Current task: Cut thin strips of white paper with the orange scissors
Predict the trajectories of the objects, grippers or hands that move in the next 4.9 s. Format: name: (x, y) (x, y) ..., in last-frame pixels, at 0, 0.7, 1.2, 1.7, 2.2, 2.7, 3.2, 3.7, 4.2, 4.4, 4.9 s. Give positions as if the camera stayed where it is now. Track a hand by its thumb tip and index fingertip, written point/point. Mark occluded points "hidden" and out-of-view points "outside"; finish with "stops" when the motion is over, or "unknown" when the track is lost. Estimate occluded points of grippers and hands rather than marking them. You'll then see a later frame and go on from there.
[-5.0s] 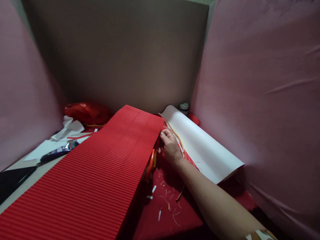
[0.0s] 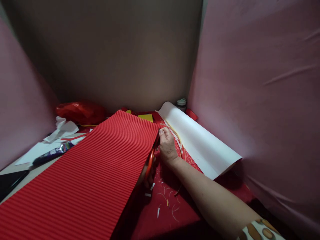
orange-handled scissors: hidden hidden hidden (154, 130) (167, 112) (124, 186) (136, 156) (126, 120) (116, 125) (109, 127) (112, 130)
red corrugated paper sheet: (93, 175) (92, 177) (90, 178) (92, 165) outside outside (97, 173) (122, 156) stops
red paper strip with white back: hidden hidden hidden (142, 180) (155, 172) (186, 177) (181, 185) (171, 188) (160, 185) (160, 176) (161, 172)
right hand: (160, 130)/(159, 136) (161, 129)/(161, 135) (161, 129)/(160, 135) (169, 123)/(170, 127) (182, 110)/(182, 115) (197, 108)/(198, 113) (179, 114)/(182, 120) (152, 125)/(154, 131) (136, 135)/(137, 143) (136, 145)/(134, 146) (139, 147)/(136, 148)

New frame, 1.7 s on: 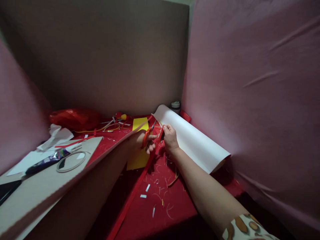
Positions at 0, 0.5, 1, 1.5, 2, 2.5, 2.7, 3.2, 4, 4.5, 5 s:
orange-handled scissors: (149, 133) (154, 117) (120, 189) (131, 160) (119, 125) (110, 130) (104, 132) (106, 136) (99, 138) (103, 134) (96, 134)
red corrugated paper sheet: (87, 170) (58, 233) (58, 233) (89, 180) (114, 162) stops
red paper strip with white back: (138, 183) (150, 174) (179, 177) (175, 184) (164, 187) (154, 185) (154, 177) (155, 173) (152, 178) (149, 179) (144, 184)
left hand: (158, 133)/(157, 138) (175, 126)/(171, 131) (120, 211)/(115, 201) (131, 171)/(129, 170) (138, 131)/(128, 129) (127, 137)/(117, 135) (121, 137)/(112, 135) (122, 138)/(114, 139) (115, 136)/(108, 139) (118, 139)/(109, 137) (113, 136)/(105, 136)
right hand: (163, 126)/(164, 130) (174, 113)/(174, 118) (186, 110)/(187, 115) (171, 117)/(174, 122) (145, 129)/(148, 134) (130, 139)/(131, 146) (130, 148)/(129, 150) (134, 151)/(131, 151) (131, 159)/(133, 157) (130, 161)/(133, 160) (130, 161)/(133, 162)

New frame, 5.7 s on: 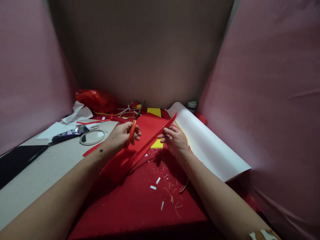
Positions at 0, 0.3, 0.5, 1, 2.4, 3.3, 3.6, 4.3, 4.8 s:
orange-handled scissors: (134, 125) (140, 130) (140, 133) (132, 128) (132, 128) (142, 130) (148, 141) stops
red paper strip with white back: (153, 140) (155, 133) (159, 131) (158, 129) (151, 157) (158, 132) (166, 126) (168, 125) (169, 125)
left hand: (140, 137)/(139, 131) (145, 144)/(141, 139) (142, 145)/(137, 141) (134, 140)/(131, 136) (146, 136)/(142, 133) (145, 138)/(142, 139) (149, 144)/(144, 150) (148, 147)/(143, 148) (148, 146)/(142, 147)
right hand: (163, 129)/(168, 129) (165, 128)/(170, 128) (169, 126)/(174, 126) (175, 124)/(178, 125) (151, 142)/(150, 139) (165, 127)/(168, 131) stops

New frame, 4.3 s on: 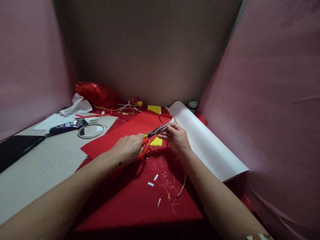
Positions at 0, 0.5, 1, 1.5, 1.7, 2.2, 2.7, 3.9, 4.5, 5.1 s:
left hand: (147, 144)/(142, 145) (147, 143)/(141, 144) (148, 143)/(142, 146) (148, 143)/(143, 146) (146, 145)/(142, 147) (148, 146)/(143, 146) (149, 145)/(144, 147) (149, 149)/(145, 148) (151, 149)/(148, 148) (151, 148)/(146, 150)
right hand: (166, 125)/(169, 126) (166, 126)/(170, 128) (164, 126)/(167, 129) (163, 126)/(165, 129) (162, 128)/(163, 130) (161, 129)/(164, 130) (166, 125)/(169, 127) (163, 129)/(166, 128) (165, 127)/(167, 129) (170, 125)/(172, 126)

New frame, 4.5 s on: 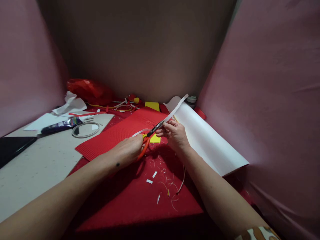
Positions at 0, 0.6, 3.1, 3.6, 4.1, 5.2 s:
right hand: (162, 123)/(164, 125) (167, 121)/(170, 122) (166, 120)/(169, 123) (162, 122)/(165, 124) (161, 125)/(163, 127) (163, 123)/(165, 124)

